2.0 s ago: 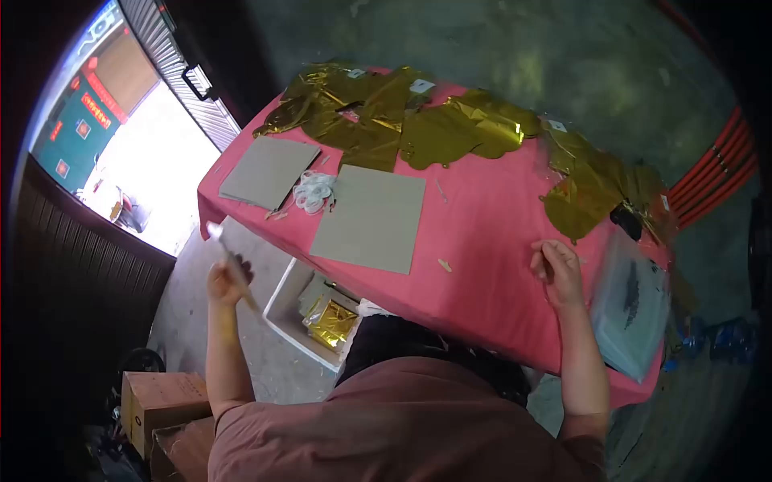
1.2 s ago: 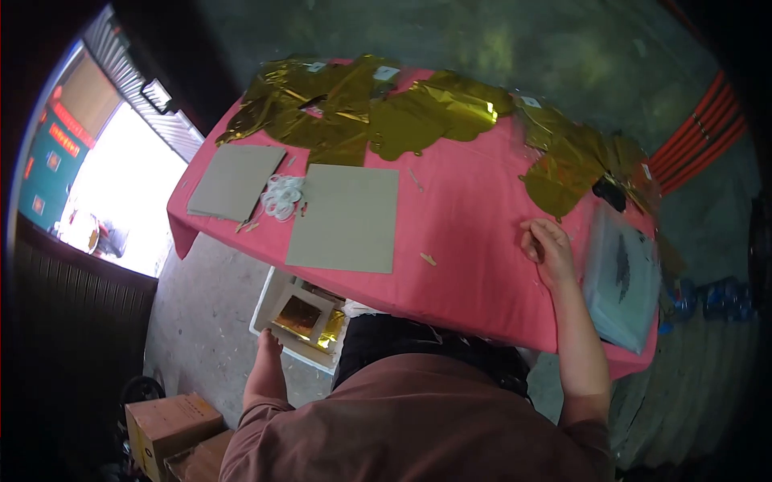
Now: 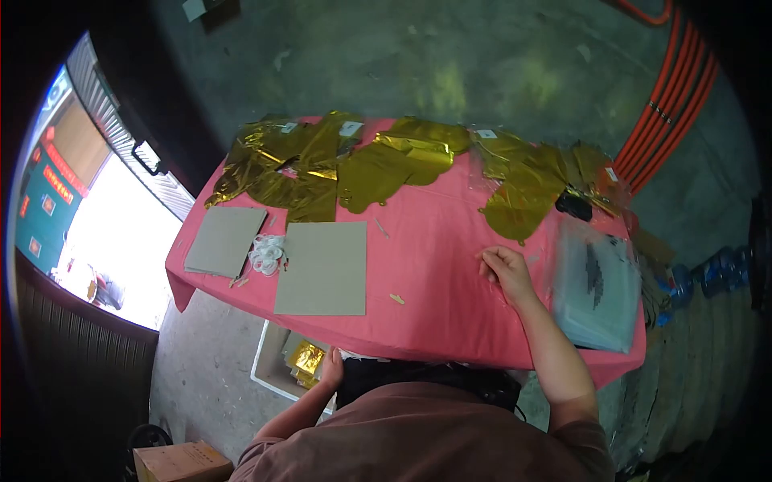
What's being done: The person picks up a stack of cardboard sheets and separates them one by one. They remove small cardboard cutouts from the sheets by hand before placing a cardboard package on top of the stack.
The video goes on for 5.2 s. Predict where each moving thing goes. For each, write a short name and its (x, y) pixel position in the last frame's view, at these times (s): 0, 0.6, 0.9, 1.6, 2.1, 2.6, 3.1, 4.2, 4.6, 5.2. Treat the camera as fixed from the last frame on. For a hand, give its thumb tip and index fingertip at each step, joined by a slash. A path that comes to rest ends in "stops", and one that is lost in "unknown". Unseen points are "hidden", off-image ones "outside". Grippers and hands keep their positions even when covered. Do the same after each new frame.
stack of grey cardboard sheets: (226, 241) (226, 241) (226, 241) (230, 240) (229, 241) (226, 240) (177, 189) (426, 215) (430, 223) (435, 229)
left hand: (335, 348)/(333, 343) (323, 361)/(331, 361) (349, 314)/(345, 286) (208, 243)/(184, 239) (210, 247)/(197, 251) (205, 243)/(196, 246) (153, 210)/(154, 204) (400, 229)/(389, 204) (404, 235)/(399, 219) (384, 205)/(385, 192)
right hand: (485, 254)/(477, 257) (473, 267)/(470, 260) (475, 268)/(471, 263) (474, 267)/(472, 263) (473, 266)/(471, 262) (472, 268)/(472, 265) (472, 267)/(472, 263) (468, 228)/(481, 201) (469, 232)/(476, 207) (496, 201)/(487, 197)

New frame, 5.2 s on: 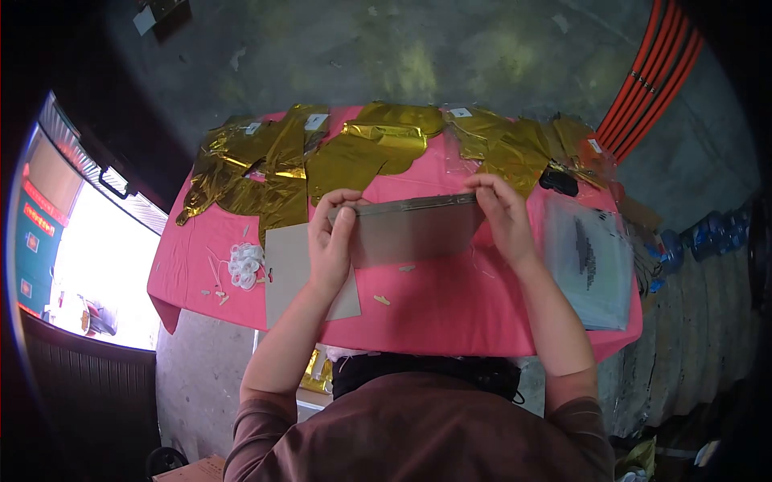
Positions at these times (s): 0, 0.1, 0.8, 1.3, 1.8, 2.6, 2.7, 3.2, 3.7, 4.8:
stack of grey cardboard sheets: (413, 230) (413, 233) (396, 228) (396, 224) (394, 224) (394, 196) (392, 203) (400, 219) stops
grey cardboard sheet with printed face: hidden hidden hidden hidden hidden (406, 278) (421, 289) (420, 287) (414, 304) (409, 311)
left hand: (354, 209)/(354, 194) (351, 202)/(362, 197) (347, 189)/(358, 192) (348, 176)/(355, 180) (347, 177)/(355, 181) (353, 174)/(358, 169) (351, 178)/(356, 176) (372, 199)/(361, 182) (408, 248)/(404, 247) unknown
right hand: (478, 191)/(467, 187) (472, 179)/(460, 182) (441, 203)/(436, 189) (431, 189)/(428, 183) (429, 187)/(430, 185) (450, 231)/(446, 228) (452, 239)/(449, 236) (440, 234)/(440, 237) (432, 248)/(431, 247) (417, 251)/(417, 254)

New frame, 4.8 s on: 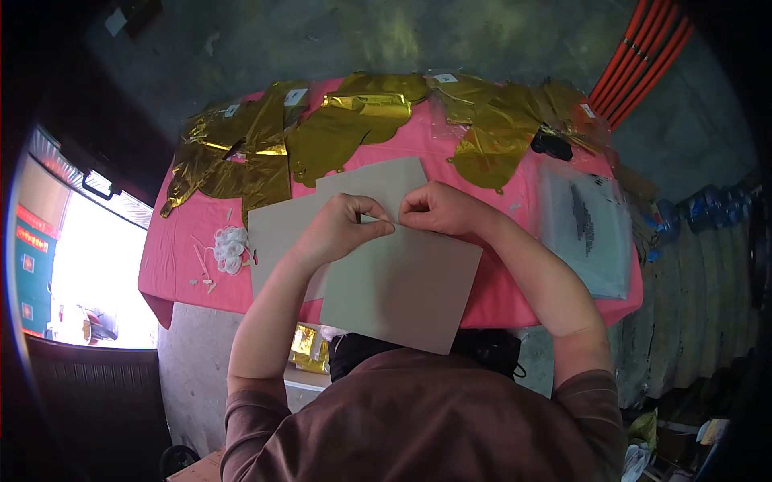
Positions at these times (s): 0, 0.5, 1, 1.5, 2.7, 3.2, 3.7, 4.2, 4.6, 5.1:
grey cardboard sheet with printed face: (399, 284) (395, 281) (396, 284) (393, 282) (394, 286) (391, 286) (389, 284) (393, 282) (384, 279) (380, 276)
right hand: (404, 219)/(404, 223) (414, 223)/(416, 227) (422, 229)/(422, 228) (420, 229)/(420, 231) (418, 230)/(419, 233) (430, 215)/(433, 216) (434, 235)/(434, 239) (432, 225)/(434, 233) (462, 190)/(456, 202) (440, 212)/(439, 216)

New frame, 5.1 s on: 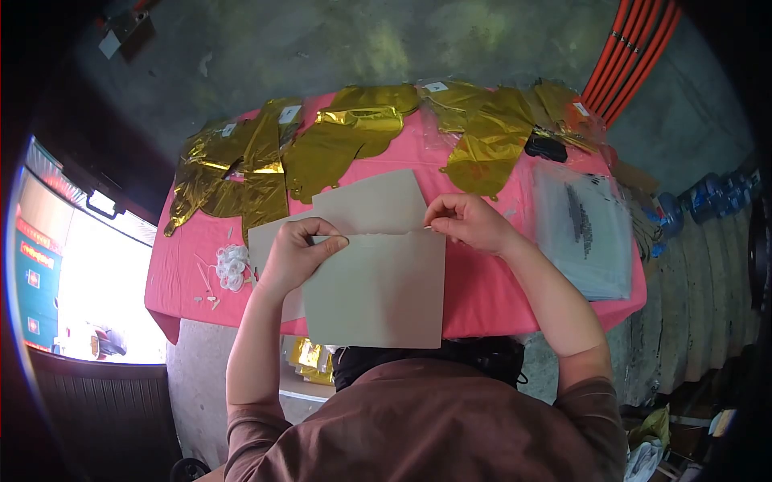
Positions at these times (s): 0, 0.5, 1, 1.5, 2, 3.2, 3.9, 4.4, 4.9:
stack of grey cardboard sheets: (374, 204) (374, 204) (374, 204) (374, 204) (374, 204) (374, 204) (353, 229) (358, 215) (379, 211)
grey cardboard sheet with printed face: (374, 289) (376, 294) (381, 295) (386, 244) (391, 228) (406, 184) (380, 231) (379, 231) hidden
left hand: (344, 241)/(339, 243) (351, 247)/(345, 246) (354, 249)/(348, 249) (321, 227)/(316, 225) (356, 255)/(352, 234) (295, 209)/(289, 195) (330, 199)/(321, 210) (334, 205)/(316, 187) (350, 226)/(328, 196)
right hand: (431, 223)/(431, 227) (428, 241)/(428, 241) (426, 228)/(430, 228) (427, 242)/(413, 235) (433, 235)/(415, 215) (460, 178)/(452, 165) (414, 211)/(428, 186) (416, 205)/(428, 183) (440, 213)/(443, 181)

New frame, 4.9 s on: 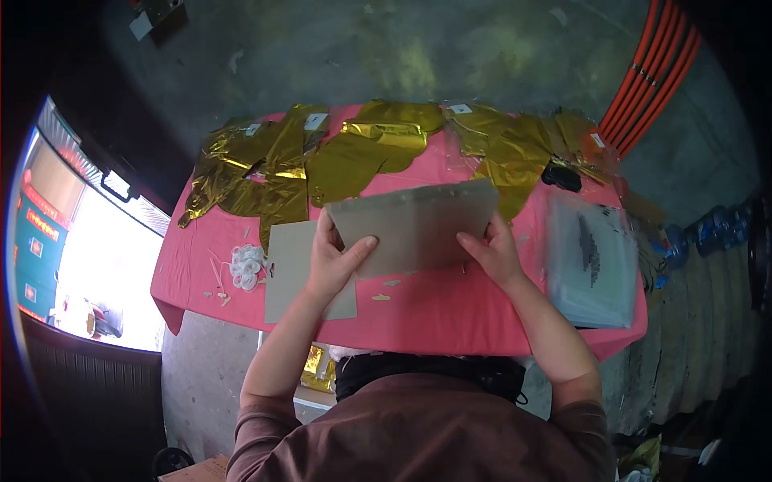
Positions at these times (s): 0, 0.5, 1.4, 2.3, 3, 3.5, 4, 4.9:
stack of grey cardboard sheets: (413, 229) (422, 239) (420, 242) (414, 244) (401, 241) (404, 235) (408, 242) (390, 282)
grey cardboard sheet: hidden hidden hidden hidden hidden hidden (416, 253) (388, 286)
left hand: (375, 239)/(355, 208) (381, 253)/(370, 233) (376, 249)/(369, 219) (375, 250)/(372, 232) (359, 266)/(359, 217) (374, 246)/(366, 218) (374, 244)/(367, 219) (379, 248)/(388, 233)
right hand: (460, 234)/(466, 204) (454, 252)/(449, 235) (478, 228)/(486, 198) (484, 234)/(487, 224) (444, 244)/(442, 231) (450, 226)/(448, 213) (458, 213)/(456, 206) (432, 262)/(430, 265)

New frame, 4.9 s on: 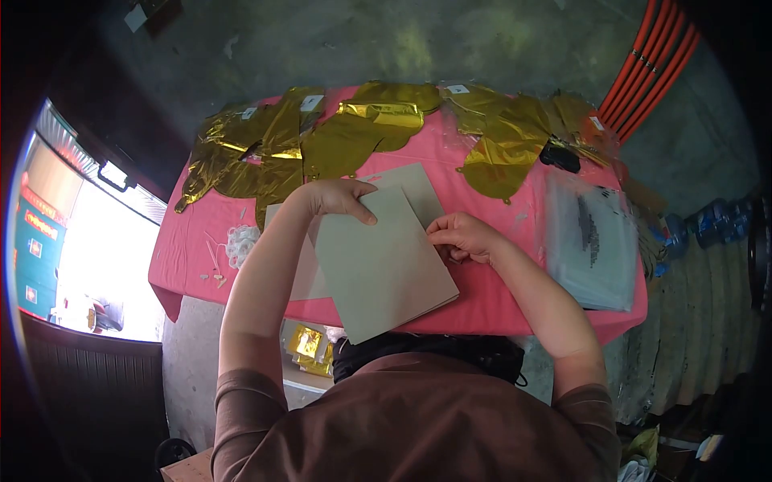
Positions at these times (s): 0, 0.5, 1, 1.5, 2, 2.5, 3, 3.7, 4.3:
stack of grey cardboard sheets: (386, 259) (386, 257) (374, 251) (362, 254) (341, 257) (377, 276) stops
grey cardboard sheet: (384, 263) (382, 263) (390, 244) (426, 169) (423, 214) (412, 240) (419, 229) (405, 240) (399, 235)
left hand: (375, 224)/(384, 210) (370, 226)/(380, 210) (351, 218)/(348, 200) (346, 233)/(347, 219) (344, 225)/(346, 211) (332, 184)/(358, 179) (370, 216)/(361, 203) (376, 230)/(366, 220) (375, 222)/(364, 211)
right hand: (428, 239)/(427, 242) (428, 236)/(426, 241) (443, 214)/(438, 204) (499, 165)/(492, 151) (495, 188)/(488, 178) (473, 210)/(468, 203) (479, 217)/(476, 199) (445, 214)/(445, 208) (440, 205)/(441, 201)

